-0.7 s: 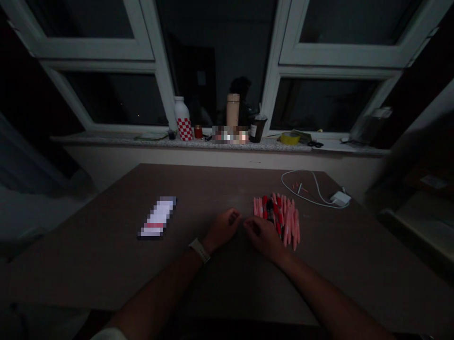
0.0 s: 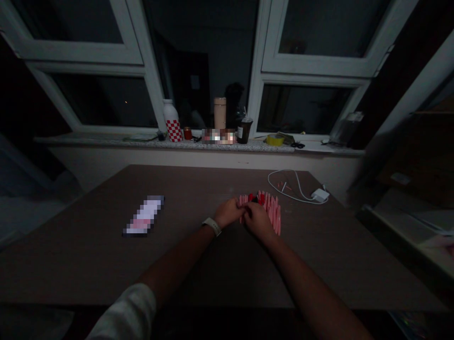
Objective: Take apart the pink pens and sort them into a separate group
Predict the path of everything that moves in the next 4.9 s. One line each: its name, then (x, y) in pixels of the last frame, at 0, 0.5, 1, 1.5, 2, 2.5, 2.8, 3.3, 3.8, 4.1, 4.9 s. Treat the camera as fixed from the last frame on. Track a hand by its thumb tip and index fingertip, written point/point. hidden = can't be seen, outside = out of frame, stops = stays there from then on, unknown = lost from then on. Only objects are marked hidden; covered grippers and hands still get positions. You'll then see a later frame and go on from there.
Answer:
pink pen barrel: (240, 210) (238, 207) (223, 206) (220, 201) (236, 202) (236, 206) (231, 206) (232, 207) (227, 203) (220, 208) (219, 209)
left hand: (246, 209)/(240, 207) (243, 207)/(236, 209) (225, 202)/(224, 206) (222, 206)/(221, 206) (228, 214)/(228, 209) (226, 210)/(226, 210) (221, 208)/(223, 208) (226, 212)/(225, 212) (222, 207)/(223, 204) (217, 202)/(219, 204) (215, 201)/(217, 204)
right hand: (248, 212)/(241, 208) (244, 212)/(241, 209) (246, 211)/(241, 208) (222, 210)/(220, 209) (230, 211)/(230, 208) (229, 207)/(230, 208) (232, 203)/(233, 206) (233, 203)/(232, 203) (227, 209)/(221, 209) (224, 213)/(220, 217) (223, 214)/(223, 225)

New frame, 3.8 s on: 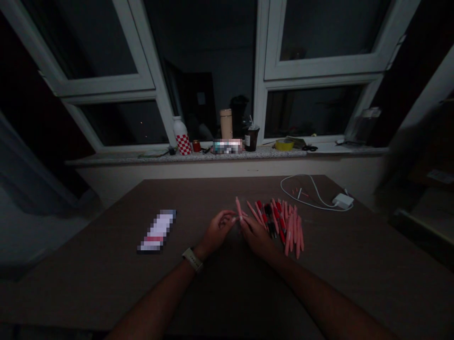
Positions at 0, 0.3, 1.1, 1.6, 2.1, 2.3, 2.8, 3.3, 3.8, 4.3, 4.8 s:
pink pen barrel: (240, 214) (233, 220) stops
left hand: (236, 219)/(236, 216) (229, 214)/(231, 215) (227, 212)/(230, 216) (229, 211)/(228, 220) (230, 212)/(233, 215) stops
right hand: (241, 221)/(234, 221) (237, 225)/(234, 230) (237, 226)/(237, 239) (238, 226)/(239, 236) (237, 226)/(231, 233) (236, 226)/(233, 235) (236, 228)/(235, 231) (238, 223)/(237, 231) (237, 229)/(239, 226) (236, 225)/(236, 235) (238, 222)/(238, 237)

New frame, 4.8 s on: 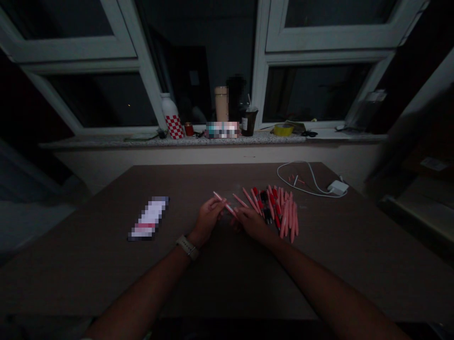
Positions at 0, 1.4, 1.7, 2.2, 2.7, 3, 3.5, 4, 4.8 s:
pink pen barrel: (229, 209) (229, 210) (230, 210) (228, 211) (236, 215) stops
pink pen upper section: hidden hidden hidden hidden (211, 197) (207, 197) (216, 200) (220, 202) (209, 198)
left hand: (227, 201)/(227, 204) (228, 202)/(226, 205) (228, 201)/(227, 206) (224, 199)/(222, 205) (216, 194)/(217, 201) (209, 192)/(210, 199) (220, 196)/(219, 202) (225, 200)/(224, 204) (216, 197)/(213, 202)
right hand: (233, 209)/(233, 223) (231, 216)/(232, 217) (232, 213)/(234, 223) (232, 214)/(230, 220) (234, 213)/(231, 217) stops

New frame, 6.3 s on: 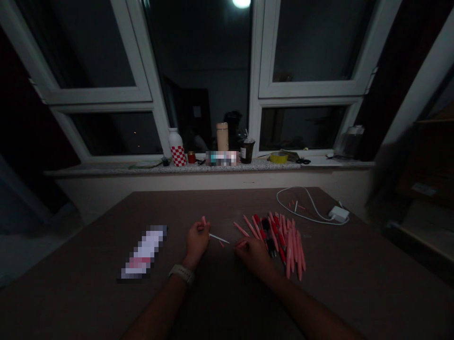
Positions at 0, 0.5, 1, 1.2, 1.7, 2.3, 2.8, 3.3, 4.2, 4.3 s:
pink pen barrel: (243, 245) (242, 242) (244, 239) (246, 239) (244, 240) (242, 249) (239, 253) stops
pink pen upper section: hidden (204, 224) (207, 221) (204, 222) (196, 229) (201, 231) hidden hidden hidden hidden
right hand: (238, 249)/(236, 251) (239, 244)/(238, 244) (240, 241)/(242, 243) (241, 239)/(242, 243) (240, 241)/(241, 246) (238, 251)/(238, 249) (236, 253)/(238, 252) (239, 247)/(239, 246) (241, 241)/(241, 235) (241, 240)/(241, 234)

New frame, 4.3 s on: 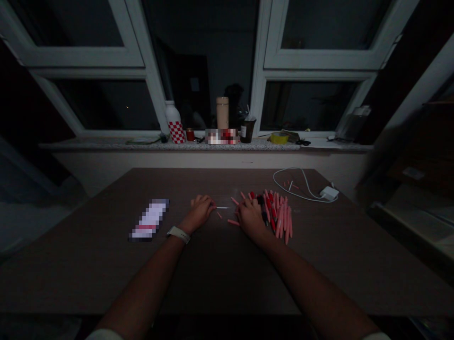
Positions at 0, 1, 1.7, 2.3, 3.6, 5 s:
pink pen barrel: (233, 222) (233, 222) (233, 222) (233, 222) (240, 207) (236, 215)
left hand: (216, 206)/(215, 207) (220, 206)/(220, 206) (221, 208)/(221, 208) (224, 213)/(227, 211) (221, 208)/(223, 207) (226, 214)/(228, 209)

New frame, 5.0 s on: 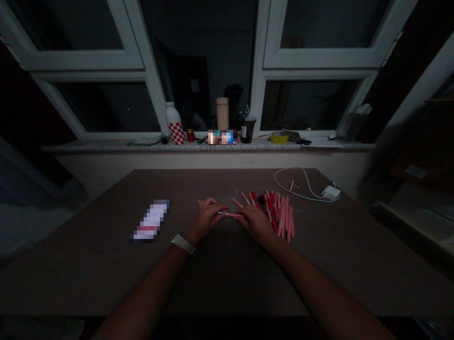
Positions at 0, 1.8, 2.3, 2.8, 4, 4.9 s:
pink pen barrel: (237, 215) (242, 217) (242, 219) (240, 225) stops
white pen refill: (225, 213) (240, 205) stops
small pink pen plunger: (221, 216) (221, 216) (224, 217) (227, 218) (234, 213) (231, 213)
left hand: (227, 215)/(229, 209) (198, 238)/(199, 231) (223, 218)/(222, 217) (227, 218)/(225, 218) (228, 214)/(228, 214) (226, 207)/(224, 206)

